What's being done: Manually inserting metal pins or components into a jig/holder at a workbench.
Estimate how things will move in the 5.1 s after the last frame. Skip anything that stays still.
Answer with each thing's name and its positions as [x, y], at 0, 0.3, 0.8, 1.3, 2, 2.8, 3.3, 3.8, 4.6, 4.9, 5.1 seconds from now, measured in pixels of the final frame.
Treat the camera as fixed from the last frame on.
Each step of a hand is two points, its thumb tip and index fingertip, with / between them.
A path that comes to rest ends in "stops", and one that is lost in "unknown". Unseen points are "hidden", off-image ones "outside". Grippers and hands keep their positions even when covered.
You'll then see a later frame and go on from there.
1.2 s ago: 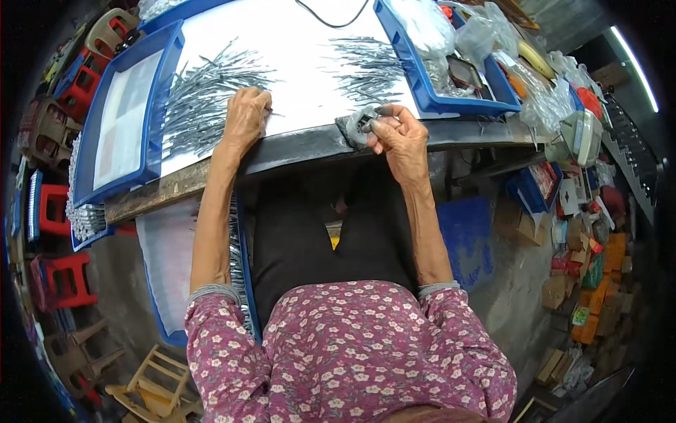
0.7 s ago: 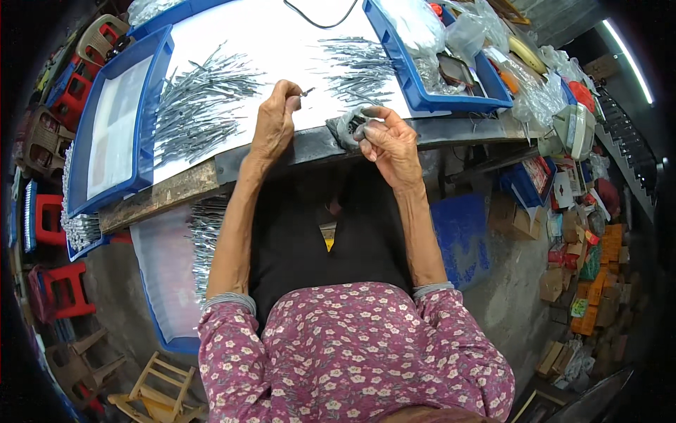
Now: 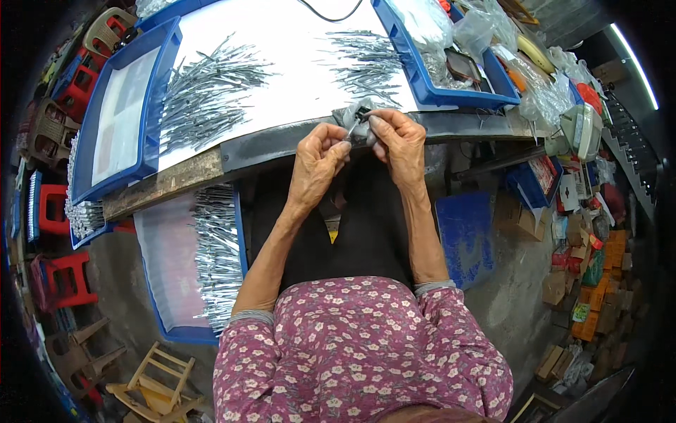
thin silver metal strip: [350, 132] [353, 135] [354, 138] [356, 149] [338, 143] [361, 76] hidden hidden hidden hidden hidden
thin silver metal strip: hidden hidden hidden hidden hidden hidden hidden hidden hidden [326, 65] [339, 69]
left hand: [350, 144]/[349, 141] [349, 152]/[347, 148] [350, 154]/[348, 152] [353, 162]/[351, 161] [335, 157]/[335, 155] [357, 78]/[353, 75] [380, 83]/[385, 80] [370, 87]/[373, 83] [283, 75]/[285, 72] [314, 69]/[318, 66] [330, 76]/[334, 71]
right hand: [375, 120]/[368, 116] [375, 116]/[368, 111] [373, 118]/[365, 119] [367, 134]/[362, 136] [365, 111]/[368, 105] [365, 113]/[368, 111] [375, 118]/[379, 119] [382, 118]/[383, 119] [391, 107]/[389, 111] [384, 111]/[384, 109] [379, 115]/[382, 108]

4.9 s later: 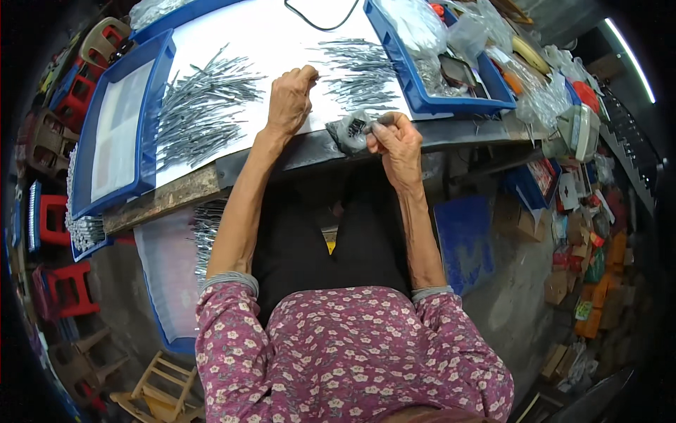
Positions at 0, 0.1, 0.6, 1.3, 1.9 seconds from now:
thin silver metal strip: [320, 77] [332, 83] [347, 146] [343, 155] [350, 161]
left hand: [308, 82]/[312, 79] [324, 89]/[328, 85] [341, 152]/[341, 151] [338, 163]/[337, 165] [342, 169]/[341, 172]
right hand: [378, 124]/[378, 122] [374, 128]/[377, 120] [362, 133]/[357, 129] [354, 140]/[349, 141] [367, 147]/[363, 148]

